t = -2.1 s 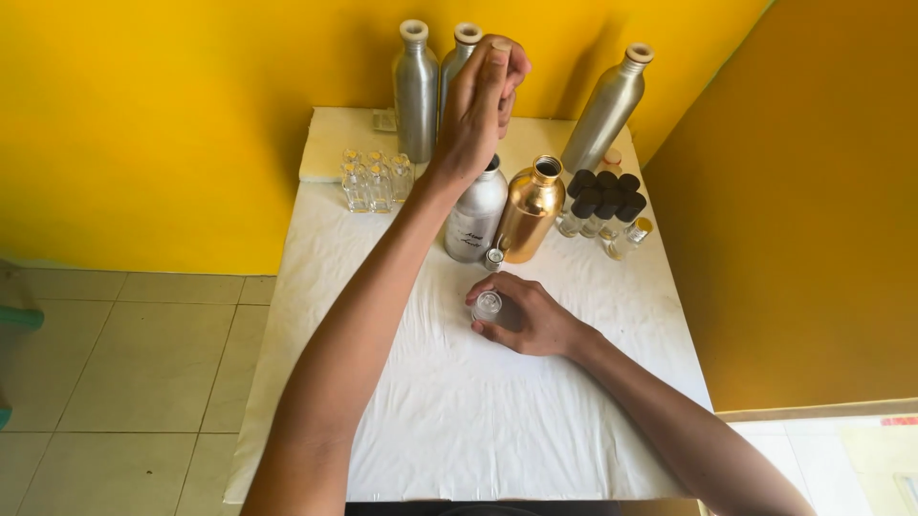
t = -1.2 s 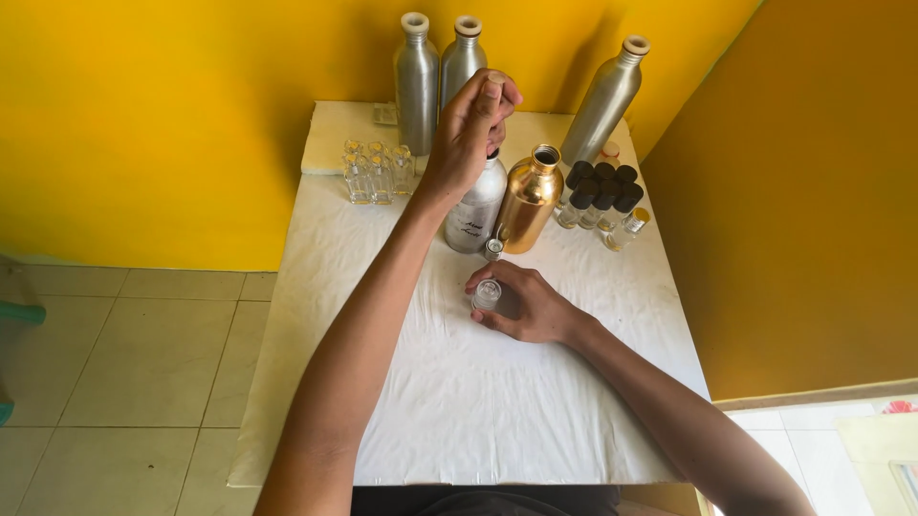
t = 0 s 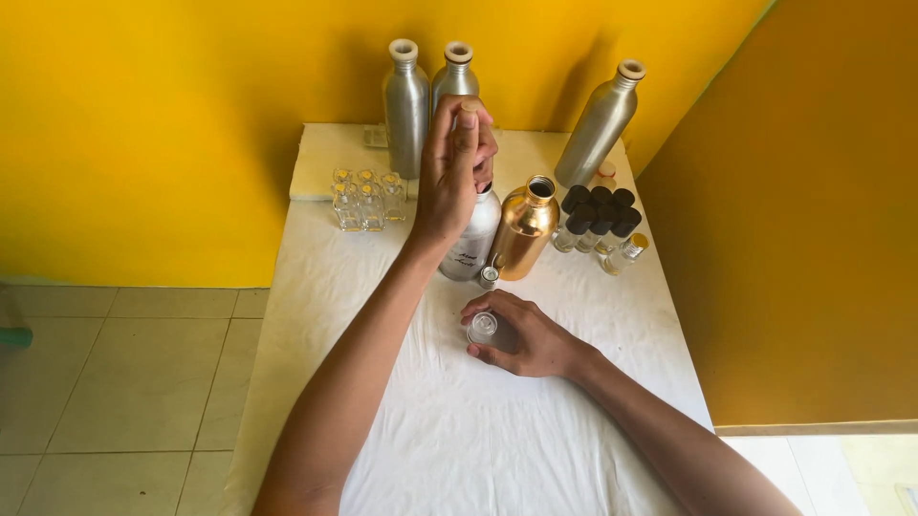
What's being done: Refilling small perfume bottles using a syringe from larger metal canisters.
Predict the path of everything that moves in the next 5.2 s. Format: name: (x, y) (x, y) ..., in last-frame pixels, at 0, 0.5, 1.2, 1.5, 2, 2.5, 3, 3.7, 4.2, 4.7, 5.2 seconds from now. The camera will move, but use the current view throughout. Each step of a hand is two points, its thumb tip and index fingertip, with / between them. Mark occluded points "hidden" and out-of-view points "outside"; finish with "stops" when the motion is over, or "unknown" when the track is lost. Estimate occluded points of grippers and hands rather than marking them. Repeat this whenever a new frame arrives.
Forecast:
clear plastic syringe with green needle hub: (475, 140) (473, 144) (420, 148) (445, 225) (454, 231) (464, 242) (470, 250) (476, 262) (516, 237) (486, 103) (477, 159)
left hand: (469, 116)/(491, 129) (473, 116)/(493, 122) (388, 89)/(391, 46) (392, 163)/(429, 231) (418, 173)/(440, 239) (444, 190)/(449, 246) (464, 201)/(456, 246) (484, 205)/(471, 239) (527, 202)/(568, 170) (502, 57)/(515, 75) (490, 125)/(515, 129)
right hand: (475, 352)/(468, 321) (476, 354)/(467, 323) (481, 339)/(474, 322) (474, 354)/(468, 315) (476, 362)/(489, 313) (479, 357)/(494, 314) (477, 362)/(492, 317) (474, 360)/(490, 316) (482, 351)/(499, 308) (477, 356)/(489, 313) (478, 353)/(487, 313)

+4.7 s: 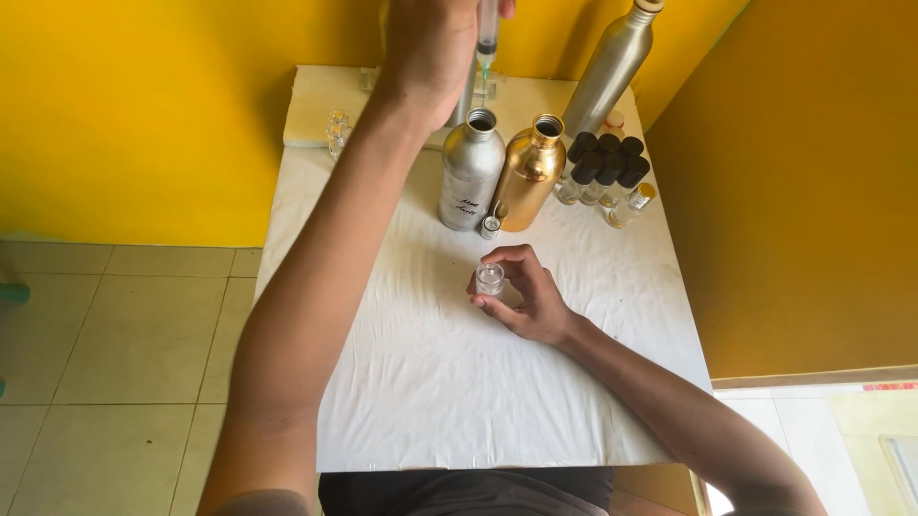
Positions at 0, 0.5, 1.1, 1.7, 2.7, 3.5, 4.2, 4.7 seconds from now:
clear plastic syringe with green needle hub: (488, 22) (478, 93) (479, 86) (482, 83) (489, 90) (477, 82) (474, 81) (461, 70)
left hand: outside (492, 54)/(518, 60) (483, 54)/(508, 70) (483, 48)/(510, 54) (501, 55)/(515, 64) (480, 53)/(498, 76) (478, 48)/(499, 77) (463, 41)/(482, 33)

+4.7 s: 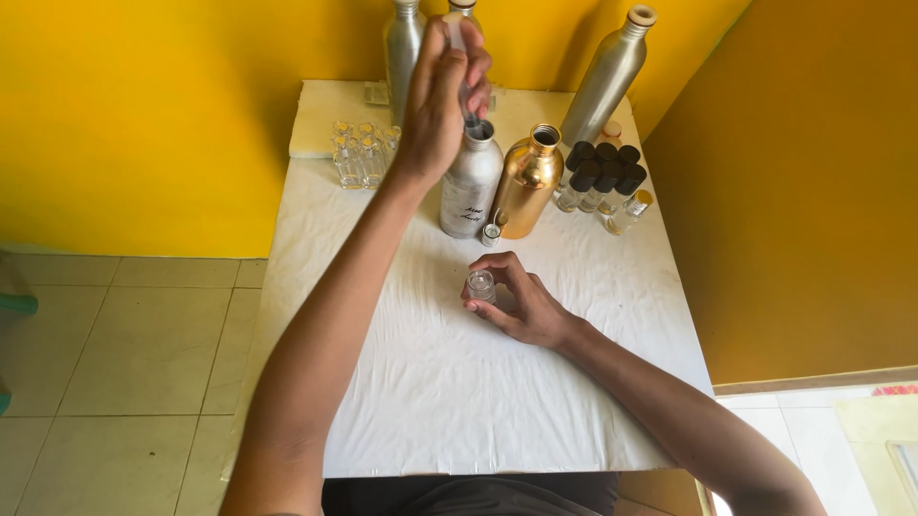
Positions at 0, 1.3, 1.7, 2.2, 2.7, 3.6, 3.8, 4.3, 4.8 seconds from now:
clear plastic syringe with green needle hub: (465, 80) (470, 179) (478, 196) (481, 206) (483, 205) (509, 201) (516, 206) (522, 204) (512, 199)
left hand: (466, 53)/(484, 46) (441, 109)/(462, 183) (471, 130)/(474, 178) (484, 146)/(483, 174) (490, 154)/(483, 173) (518, 166)/(536, 177) (527, 159)/(556, 179) (532, 156)/(569, 160) (518, 153)/(560, 144)

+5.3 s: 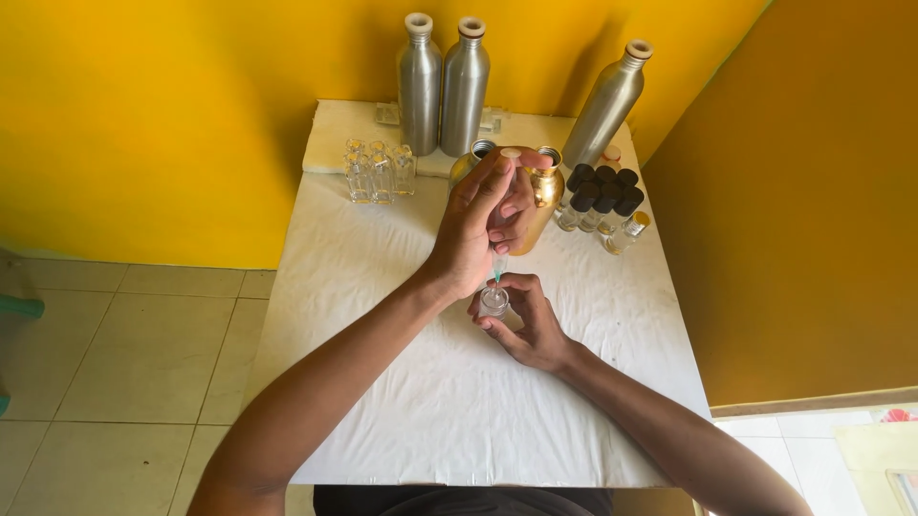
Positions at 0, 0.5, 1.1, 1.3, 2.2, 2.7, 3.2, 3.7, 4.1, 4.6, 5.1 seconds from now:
clear plastic syringe with green needle hub: (503, 212) (478, 52) (482, 123) (492, 124) (485, 117) (496, 112) (495, 111) (488, 104) (491, 79) (444, 161) (467, 185)
left hand: (506, 163)/(546, 157) outside/(505, 9) (489, 92)/(498, 116) (497, 93)/(513, 113) (494, 72)/(502, 106) (504, 76)/(523, 98) (501, 75)/(522, 93) (497, 64)/(523, 51) (491, 53)/(528, 44) (393, 108)/(442, 174) (433, 127)/(463, 200)
right hand: (476, 321)/(490, 285) (482, 321)/(493, 282) (482, 318)/(494, 278) (481, 317)/(493, 278) (480, 321)/(490, 280) (478, 322)/(489, 282) (479, 320)/(489, 281) (479, 317)/(492, 272) (480, 312)/(493, 270) (486, 308)/(503, 263) (488, 306)/(503, 267)

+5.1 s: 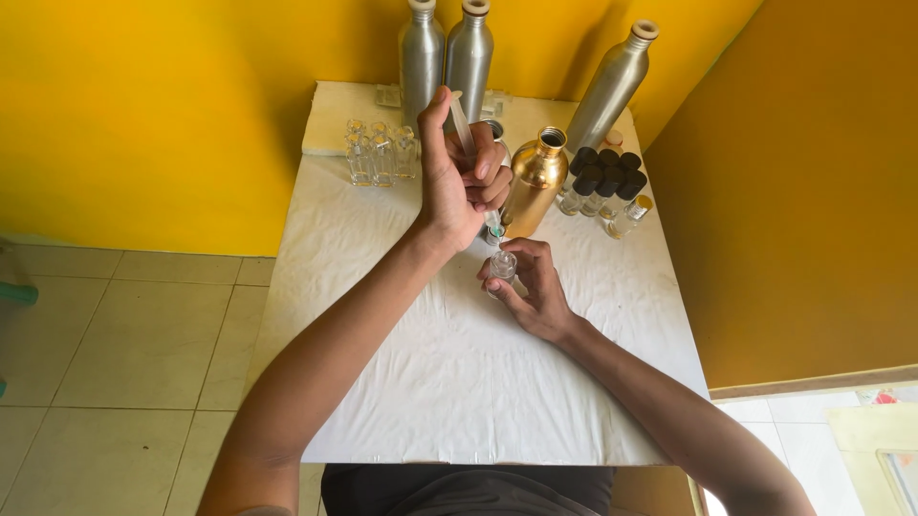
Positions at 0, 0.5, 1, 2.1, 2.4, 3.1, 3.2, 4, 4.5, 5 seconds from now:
clear plastic syringe with green needle hub: (472, 161) (487, 177) (492, 189) (511, 189) (520, 204) (487, 245) (489, 260) (502, 252) (491, 248) (495, 242)
small clear glass perfume bottle: (499, 269) (497, 272) (499, 274) (499, 272) (499, 268) (488, 288) hidden hidden hidden hidden
left hand: (438, 100)/(467, 176) (464, 113)/(489, 188) (488, 132)/(494, 192) (515, 134)/(532, 160) (536, 203)/(540, 170) (499, 263)/(497, 260) (505, 273)/(491, 270) (506, 274)/(485, 275) (498, 267)/(485, 274) (498, 268)/(479, 279)
right hand: (489, 288)/(505, 249) (486, 287)/(506, 251) (482, 288)/(502, 252) (481, 288)/(500, 243) (480, 287)/(491, 252) (465, 307)/(482, 278) (472, 307)/(492, 281) (462, 313)/(483, 284) stops

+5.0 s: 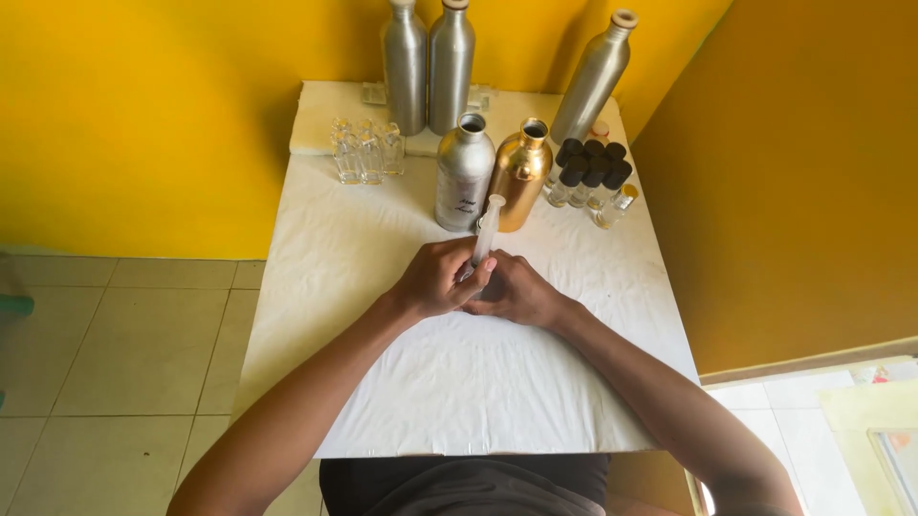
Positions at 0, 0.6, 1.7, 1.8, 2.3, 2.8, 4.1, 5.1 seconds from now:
clear plastic syringe with green needle hub: (485, 238) (479, 233) (480, 242) (480, 242) (483, 245) (477, 255) (512, 202) (538, 182)
small clear glass perfume bottle: hidden hidden hidden hidden (471, 299) (472, 300) (478, 262) (487, 272)
left hand: (489, 264)/(471, 276) (488, 260)/(464, 277) (498, 273)/(461, 288) (500, 275)/(463, 289) (499, 273)/(463, 288) (498, 282)/(457, 291) (490, 276)/(500, 264) (486, 247)/(507, 264)
right hand: (459, 310)/(472, 279) (461, 307)/(469, 276) (462, 308)/(475, 281) (463, 309)/(474, 281) (508, 263)/(507, 227) (485, 232)/(466, 228) (540, 170)/(513, 182) (579, 142)/(554, 147)

